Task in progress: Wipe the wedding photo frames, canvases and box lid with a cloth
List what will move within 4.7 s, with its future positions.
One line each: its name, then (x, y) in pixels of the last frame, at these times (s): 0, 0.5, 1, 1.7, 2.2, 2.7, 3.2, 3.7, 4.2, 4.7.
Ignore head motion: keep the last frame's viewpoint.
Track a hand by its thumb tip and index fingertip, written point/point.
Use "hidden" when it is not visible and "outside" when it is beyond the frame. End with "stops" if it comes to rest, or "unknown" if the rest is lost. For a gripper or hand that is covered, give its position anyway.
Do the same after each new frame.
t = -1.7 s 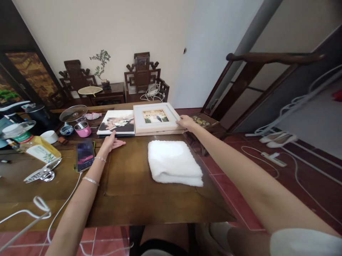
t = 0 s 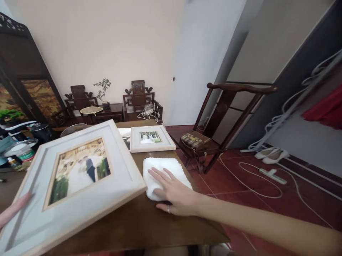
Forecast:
white framed wedding photo with wooden edge: (134, 159) (119, 204) (150, 186) (145, 177) (140, 177) (146, 176) (148, 176) stops
folded white cloth: (166, 177) (173, 165) (172, 165) (167, 157) (161, 157) (161, 157) (172, 194) (162, 163) (164, 166) (170, 194)
right hand: (159, 207)/(157, 198) (172, 166)/(174, 171) (170, 176)/(161, 175) (170, 165)/(156, 161) (158, 167)/(147, 165) (162, 168)/(152, 166) (177, 200)/(164, 208) (165, 178)/(152, 172) (165, 179)/(151, 176) (175, 202)/(160, 207)

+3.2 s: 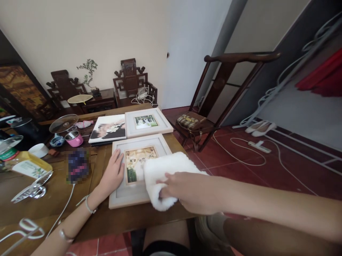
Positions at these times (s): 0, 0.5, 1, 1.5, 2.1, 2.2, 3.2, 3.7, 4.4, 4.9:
folded white cloth: (171, 176) (162, 148) (161, 151) (173, 178) (156, 137) (156, 141) (146, 152) (146, 157) (145, 154) (159, 131)
right hand: (182, 193)/(166, 204) (164, 164)/(148, 159) (164, 166)/(147, 164) (179, 195)/(160, 203) (156, 152)/(144, 148) (156, 157)/(142, 153) (149, 168)/(134, 165) (145, 172)/(133, 171) (148, 168)/(133, 168) (153, 151)/(149, 153)

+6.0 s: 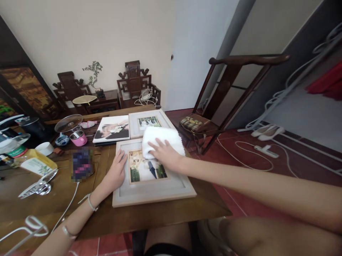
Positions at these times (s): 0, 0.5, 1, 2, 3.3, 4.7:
folded white cloth: (163, 142) (173, 161) (173, 173) (161, 176) (156, 169) (146, 160)
right hand: (163, 157)/(149, 153) (177, 184)/(163, 181) (173, 192)/(161, 194) (167, 195)/(157, 200) (162, 186)/(151, 191) (149, 174)/(139, 174)

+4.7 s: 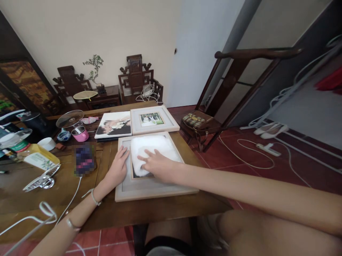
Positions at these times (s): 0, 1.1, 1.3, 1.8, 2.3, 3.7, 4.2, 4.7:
folded white cloth: (152, 155) (142, 148) (143, 156) (160, 170) (129, 135) (170, 123) (170, 136) (186, 163)
left hand: (123, 162)/(131, 151) (124, 158)/(124, 148) (124, 156)/(124, 144) (128, 158)/(127, 147) (129, 159)/(132, 153) (137, 160)/(137, 149) (134, 160)/(138, 149) (129, 162)/(136, 149)
right hand: (154, 170)/(144, 169) (142, 166)/(131, 163) (139, 174)/(132, 175) (162, 190)/(155, 192) (132, 148)/(122, 148) (172, 133)/(163, 134) (175, 148)/(165, 146) (187, 171)/(173, 178)

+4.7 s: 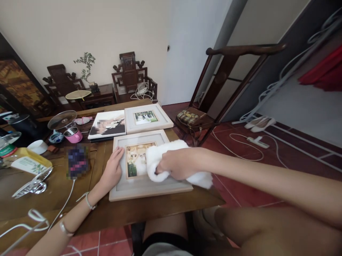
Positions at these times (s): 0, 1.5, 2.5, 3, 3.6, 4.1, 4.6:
folded white cloth: (174, 161) (174, 169) (173, 176) (159, 138) (162, 153) (158, 145) (154, 139)
right hand: (175, 170)/(161, 177) (176, 183)/(162, 184) (175, 192)/(167, 197) (159, 151)/(147, 148) (165, 169)/(153, 171) unknown

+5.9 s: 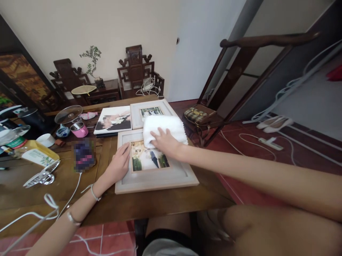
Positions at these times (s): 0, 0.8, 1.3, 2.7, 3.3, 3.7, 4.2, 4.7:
folded white cloth: (164, 132) (168, 159) (158, 131) (150, 133) (158, 173) (152, 142) (142, 142) (165, 164)
left hand: (130, 155)/(133, 145) (129, 155)/(132, 144) (129, 156)/(132, 145) (126, 156)/(131, 145) (127, 155)/(131, 145) (127, 156)/(131, 145) (126, 153)/(125, 140) (128, 154)/(127, 141)
right hand: (161, 145)/(151, 143) (173, 179)/(156, 177) (159, 146)/(147, 143) (150, 148)/(140, 147) (167, 196)/(148, 196) (157, 156)/(140, 155) (140, 160)/(132, 160) (170, 190)/(157, 186)

